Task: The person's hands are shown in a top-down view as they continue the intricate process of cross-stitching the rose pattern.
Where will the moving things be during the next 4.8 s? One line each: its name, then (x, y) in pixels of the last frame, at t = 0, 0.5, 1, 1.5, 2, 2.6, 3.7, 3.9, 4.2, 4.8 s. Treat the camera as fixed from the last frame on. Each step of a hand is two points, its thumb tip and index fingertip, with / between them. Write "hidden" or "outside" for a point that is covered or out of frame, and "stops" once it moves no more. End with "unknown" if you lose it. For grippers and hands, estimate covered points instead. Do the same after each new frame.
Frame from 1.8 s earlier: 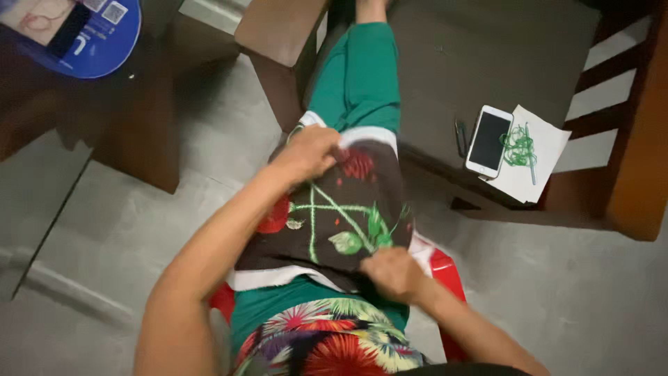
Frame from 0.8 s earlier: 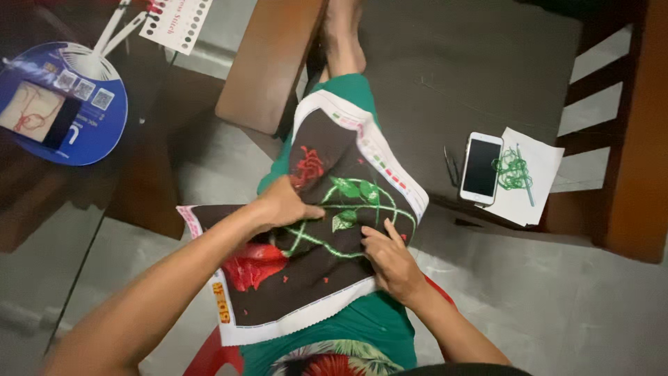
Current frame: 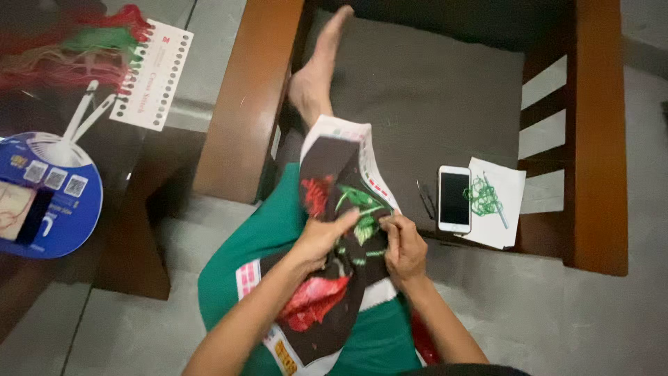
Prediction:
dark cross-stitch fabric with rose pattern: (336, 245) (336, 233) (316, 217) (313, 228) (316, 226) stops
needle with green thread: (382, 221) (460, 228) (594, 228) (339, 215) (343, 217) (338, 224) (340, 217) stops
left hand: (365, 218)/(351, 204) (355, 238)/(349, 212) (327, 211)/(316, 187) (332, 221)/(323, 196) (330, 218)/(328, 202) (328, 217)/(324, 198) (328, 215)/(323, 194) (329, 218)/(319, 190) (331, 218)/(324, 196) (334, 218)/(328, 197)
right hand: (393, 225)/(388, 223) (481, 219)/(479, 219) (651, 242)/(641, 239) (342, 218)/(342, 206) (347, 219)/(345, 218) (342, 225)/(340, 228) (348, 224)/(341, 215) stops

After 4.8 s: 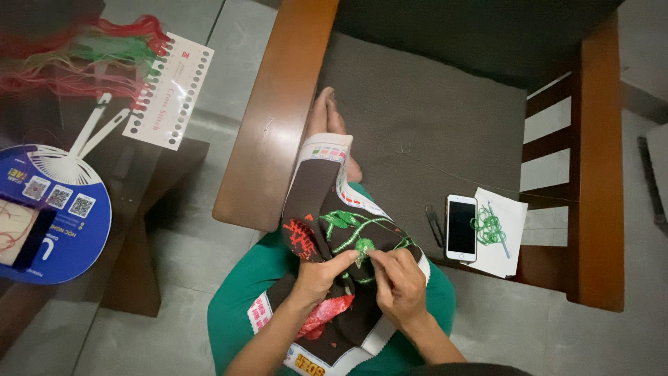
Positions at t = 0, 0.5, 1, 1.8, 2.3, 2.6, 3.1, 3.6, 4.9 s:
dark cross-stitch fabric with rose pattern: (342, 259) (342, 260) (342, 260) (342, 258) (372, 283) (381, 297) (380, 288) (378, 286) (375, 284)
needle with green thread: (366, 253) (366, 252) (367, 251) (411, 245) (441, 308) (430, 325) (408, 299) (404, 297) (399, 294)
left hand: (357, 251)/(351, 228) (357, 252)/(351, 226) (356, 251)/(349, 227) (358, 250)/(350, 227) (381, 285)/(376, 234) (396, 296)/(402, 260) (390, 290)/(393, 260) stops
right hand: (376, 261)/(369, 252) (377, 260)/(368, 252) (379, 258)/(369, 253) (417, 250)/(410, 247) (445, 328)/(436, 312) (434, 333)/(431, 326) (419, 308)/(409, 298) (416, 306)/(407, 298) (414, 303)/(402, 294)

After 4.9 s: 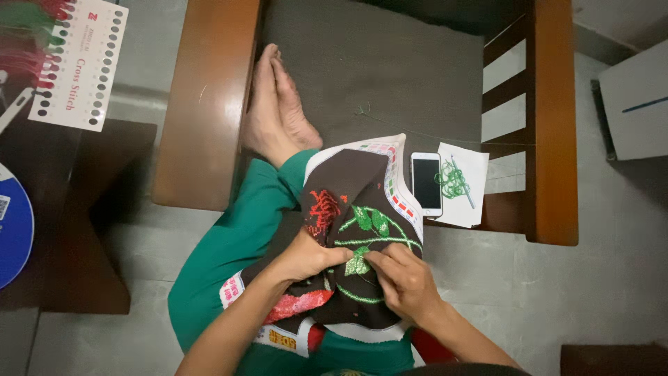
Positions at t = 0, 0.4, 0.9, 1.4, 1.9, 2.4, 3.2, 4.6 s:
left hand: (355, 251)/(357, 223) (354, 248)/(349, 242) (360, 252)/(358, 225) (352, 248)/(354, 215) (355, 252)/(358, 212) (353, 255)/(356, 220) (353, 255)/(359, 224) (360, 253)/(355, 206)
right hand: (380, 264)/(368, 257) (381, 262)/(368, 252) (385, 260)/(369, 250) (372, 246)/(368, 249) (375, 247)/(367, 249) (376, 250)/(366, 251) (373, 249)/(366, 255) (362, 258)/(365, 251)

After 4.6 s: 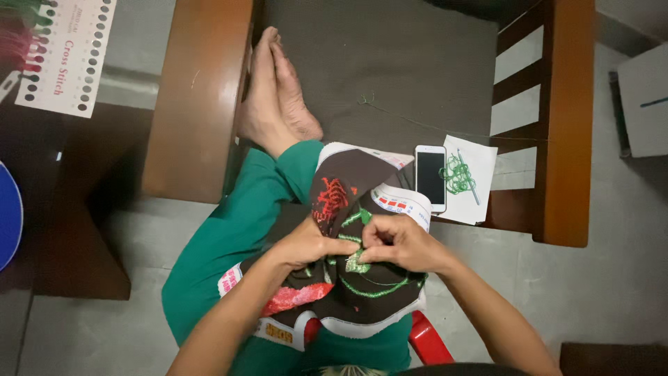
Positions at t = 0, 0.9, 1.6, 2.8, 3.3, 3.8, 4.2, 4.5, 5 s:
dark cross-stitch fabric with rose pattern: (340, 251) (334, 247) (331, 250) (325, 241) (324, 247) stops
needle with green thread: (360, 254) (360, 230) (350, 229) hidden (347, 259) (350, 262) (339, 269) (344, 260) (351, 249)
left hand: (358, 252)/(355, 201) (355, 229)/(345, 200) (358, 219)/(346, 197) (342, 214)/(329, 191) (337, 244)/(335, 224) (335, 241)/(329, 215) stops
right hand: (359, 257)/(363, 250) (368, 236)/(362, 229) (349, 249)/(345, 237) outside (351, 259)/(353, 262) (357, 266)/(354, 263) (336, 282)/(336, 270) (352, 303)/(363, 267) (362, 256)/(353, 247)

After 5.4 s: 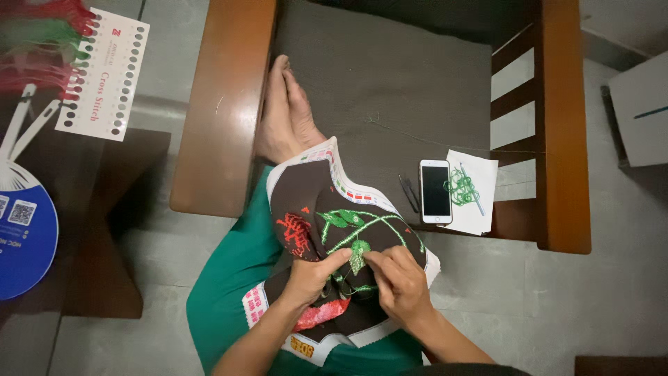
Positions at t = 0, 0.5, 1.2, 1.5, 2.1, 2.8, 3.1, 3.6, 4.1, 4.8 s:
needle with green thread: (362, 256) (363, 255) (361, 254) (365, 251) (367, 245) (366, 250) (368, 250) (366, 253) (366, 256) (354, 273)
left hand: (349, 250)/(343, 224) (350, 250)/(345, 228) (353, 253)/(349, 241) (354, 254)/(343, 228) (357, 250)/(347, 221) (359, 254)/(349, 221) (359, 255)/(349, 223) (359, 255)/(352, 225) (352, 254)/(350, 236) (341, 266)/(320, 245)
right hand: (377, 262)/(367, 257) (376, 262)/(366, 254) (375, 271)/(366, 261) (384, 259)/(368, 249) (373, 243)/(369, 250) (372, 250)/(363, 249) (374, 249)/(364, 250) (372, 254)/(365, 254) (375, 263)/(366, 257) (365, 278)/(355, 274)

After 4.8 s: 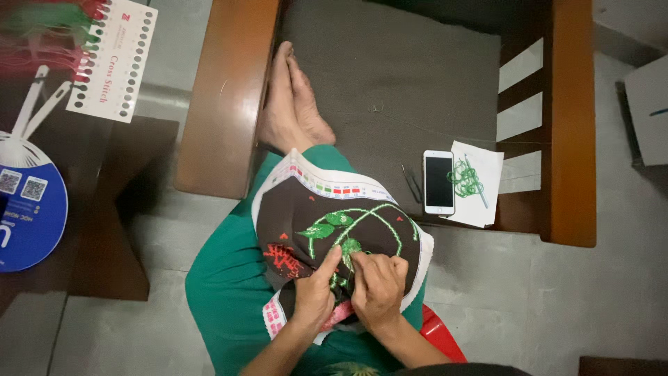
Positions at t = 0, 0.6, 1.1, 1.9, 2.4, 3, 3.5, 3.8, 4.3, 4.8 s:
dark cross-stitch fabric with rose pattern: (334, 249) (334, 248) (337, 230) (338, 231) (337, 232) (337, 233) stops
needle with green thread: (352, 256) (353, 256) (366, 223) (364, 221) (363, 222) (362, 226) (362, 228) stops
left hand: (340, 249)/(320, 229) (342, 255)/(334, 238) (351, 225)/(344, 192) (350, 229)/(346, 198) (349, 226)/(342, 193) (350, 231)/(346, 198) (348, 234)/(348, 207) stops
right hand: (362, 261)/(353, 256) (362, 260)/(355, 255) (373, 223)/(367, 225) (369, 224)/(362, 221) (367, 223)/(359, 223) (367, 226)/(360, 227) (369, 229)/(358, 229) (369, 229)/(358, 229) (369, 231)/(358, 232) (369, 233)/(359, 236)

